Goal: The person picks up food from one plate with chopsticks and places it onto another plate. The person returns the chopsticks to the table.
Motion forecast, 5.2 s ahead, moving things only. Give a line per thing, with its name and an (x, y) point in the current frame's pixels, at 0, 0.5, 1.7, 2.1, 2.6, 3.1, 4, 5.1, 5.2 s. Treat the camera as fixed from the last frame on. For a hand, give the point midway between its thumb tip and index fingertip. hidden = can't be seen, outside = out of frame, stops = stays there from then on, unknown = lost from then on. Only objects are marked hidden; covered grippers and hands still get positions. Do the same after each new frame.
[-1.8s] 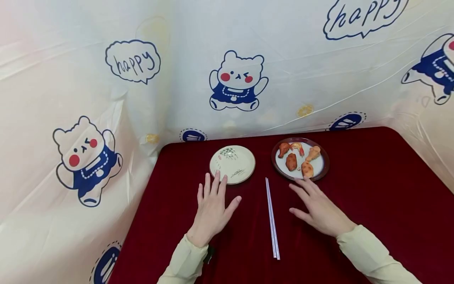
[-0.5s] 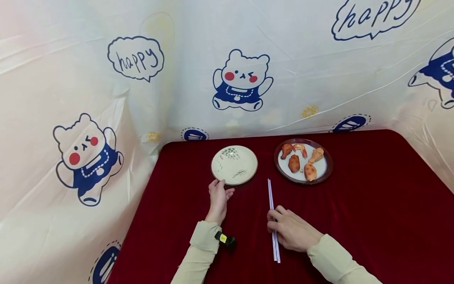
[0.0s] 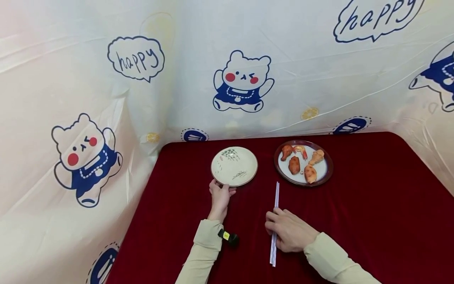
pair of lavender chopsticks: (275, 224) (278, 225) (278, 225) (274, 218) (288, 189) (285, 191) (294, 196) (341, 195) (344, 196)
right hand: (269, 238) (271, 239) (264, 241) (263, 229) (277, 187) (276, 188) (279, 194) (320, 185) (323, 184)

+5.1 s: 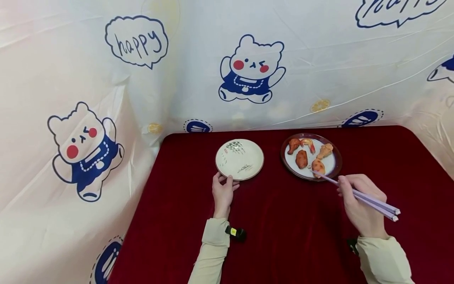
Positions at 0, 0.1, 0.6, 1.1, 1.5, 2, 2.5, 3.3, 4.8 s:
pair of lavender chopsticks: (356, 193) (359, 195) (339, 193) (346, 187) (367, 183) (378, 183) (349, 181) (370, 174) (363, 181)
right hand: (333, 182) (337, 182) (322, 183) (335, 177) (353, 169) (368, 170) (336, 169) (358, 162) (355, 166)

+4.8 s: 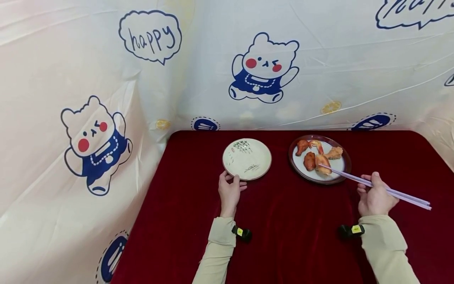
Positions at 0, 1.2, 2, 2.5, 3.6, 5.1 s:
pair of lavender chopsticks: (375, 185) (298, 169) (278, 170) (271, 168) (267, 166) (287, 167)
light golden chicken wing: (323, 164) (257, 162) (243, 168) (237, 166) (235, 161) (236, 162)
right hand: (367, 170) (291, 159) (268, 161) (261, 160) (256, 159) (277, 157)

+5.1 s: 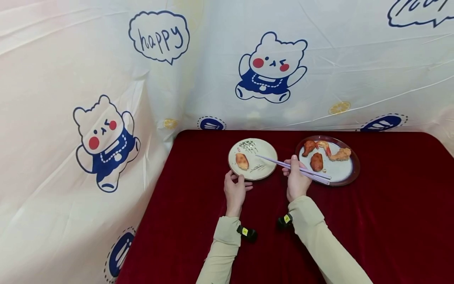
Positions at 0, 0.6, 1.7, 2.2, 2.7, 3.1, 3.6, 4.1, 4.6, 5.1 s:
pair of lavender chopsticks: (293, 167) (333, 167) (341, 176) (354, 175) (380, 186) (374, 184) (354, 175) (335, 173) (336, 170) (359, 172)
dark brown chicken wing: (316, 162) (316, 162) (316, 161) (317, 161) (320, 164) (317, 163) (311, 160) (305, 160) stops
right hand: (283, 158) (321, 155) (330, 166) (339, 163) (374, 173) (363, 170) (347, 163) (316, 164) (319, 160) (348, 157)

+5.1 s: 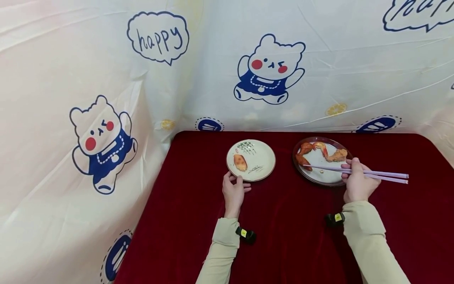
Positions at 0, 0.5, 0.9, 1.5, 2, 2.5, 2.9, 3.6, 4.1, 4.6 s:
pair of lavender chopsticks: (356, 172) (347, 171) (345, 173) (351, 178) (351, 179) (351, 179) (343, 174) (318, 173) (298, 172) (296, 172)
dark brown chicken wing: (304, 163) (304, 162) (304, 162) (307, 165) (308, 166) (307, 163) (299, 160) (276, 163) (261, 167) (251, 171)
right hand: (345, 157) (339, 158) (340, 161) (347, 167) (347, 168) (345, 167) (337, 163) (310, 161) (291, 161) (286, 160)

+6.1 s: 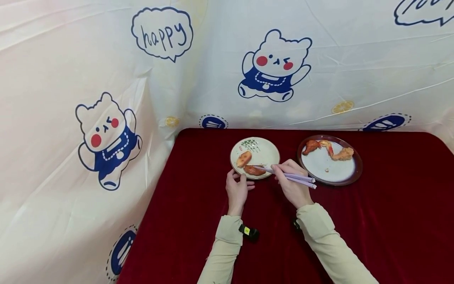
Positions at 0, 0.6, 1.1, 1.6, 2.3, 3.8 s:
pair of lavender chopsticks: (284, 174) (292, 176) (292, 176) (303, 174) (344, 175) (342, 164)
right hand: (266, 168) (273, 168) (273, 166) (284, 164) (331, 159) (335, 151)

